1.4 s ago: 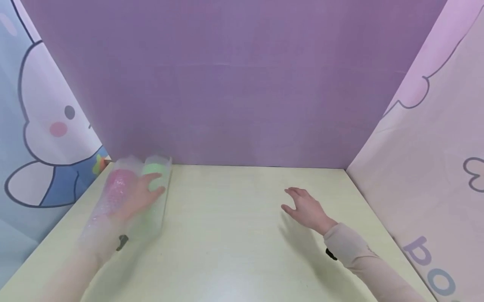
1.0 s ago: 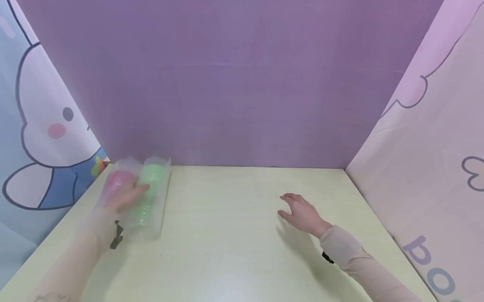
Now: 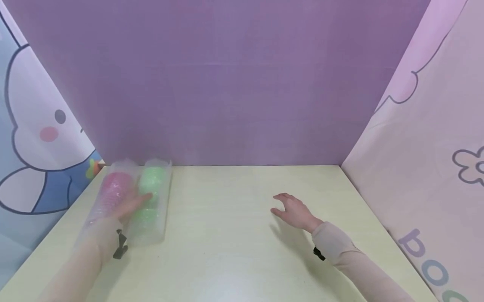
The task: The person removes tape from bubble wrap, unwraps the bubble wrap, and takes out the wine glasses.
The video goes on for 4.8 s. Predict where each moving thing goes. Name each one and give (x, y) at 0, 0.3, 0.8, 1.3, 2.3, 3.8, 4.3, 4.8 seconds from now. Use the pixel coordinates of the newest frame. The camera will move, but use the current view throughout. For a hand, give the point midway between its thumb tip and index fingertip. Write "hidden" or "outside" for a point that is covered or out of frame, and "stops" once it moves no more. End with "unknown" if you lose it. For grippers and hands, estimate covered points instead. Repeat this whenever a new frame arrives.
green plastic wine glass: (150, 194) (159, 197) (180, 202) (191, 205) (209, 206) (229, 204) stops
clear bubble wrap sheet: (150, 202) (159, 206) (178, 211) (191, 215) (208, 216) (229, 215) stops
left hand: (143, 180) (149, 184) (169, 198) (179, 202) (198, 204) (220, 201) (231, 195) (232, 198)
right hand: (271, 204) (265, 205) (248, 206) (218, 206) (217, 208) (237, 207) stops

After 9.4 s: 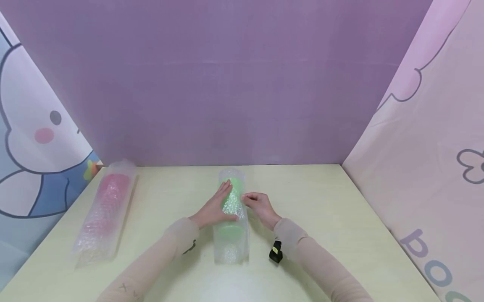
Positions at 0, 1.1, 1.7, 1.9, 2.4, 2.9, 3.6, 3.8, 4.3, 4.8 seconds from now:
clear bubble wrap sheet: (232, 216) (232, 216) (236, 216) (237, 216) (238, 216) (238, 216) (243, 211) (243, 210) (241, 210) (238, 210)
right hand: (240, 198) (243, 198) (256, 202) (261, 204) (265, 189) (249, 212) stops

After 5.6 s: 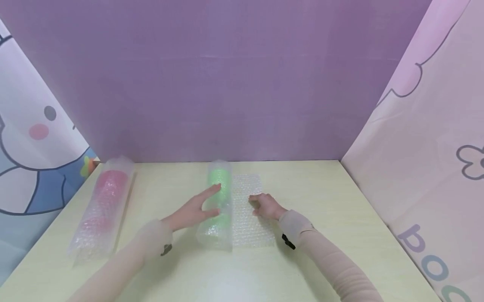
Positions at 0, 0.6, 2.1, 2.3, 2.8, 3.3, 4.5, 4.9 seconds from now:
green plastic wine glass: (219, 195) (218, 194) (211, 195) (210, 195) (207, 195) (212, 195) stops
clear bubble wrap sheet: (233, 207) (233, 208) (229, 207) (227, 207) (225, 208) (222, 208) (214, 209) (213, 209)
left hand: (219, 199) (221, 224) (204, 212) (198, 212) (187, 217) (179, 218) (159, 214) (155, 211)

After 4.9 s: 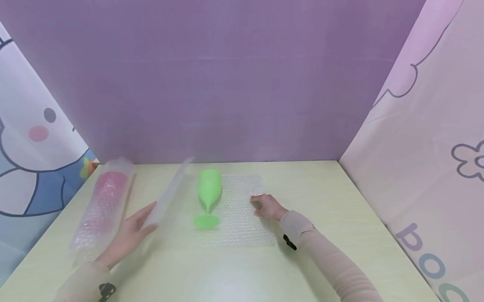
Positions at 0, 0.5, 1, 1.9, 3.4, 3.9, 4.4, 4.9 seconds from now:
left hand: (154, 212) (150, 212) (144, 215) (144, 208) (179, 220) stops

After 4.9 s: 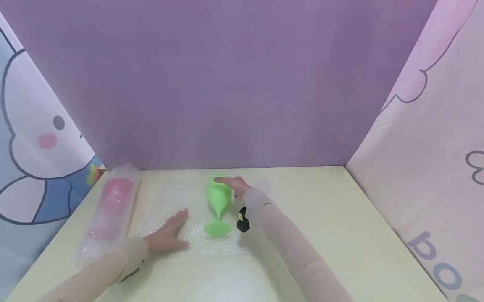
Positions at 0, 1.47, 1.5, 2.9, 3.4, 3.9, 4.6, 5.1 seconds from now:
green plastic wine glass: (219, 202) (218, 202) (218, 202) (245, 191) (253, 187) (266, 179) (286, 174) (303, 171)
right hand: (224, 179) (217, 185) (217, 185) (235, 177) (246, 169) (263, 162) (284, 159) (301, 157)

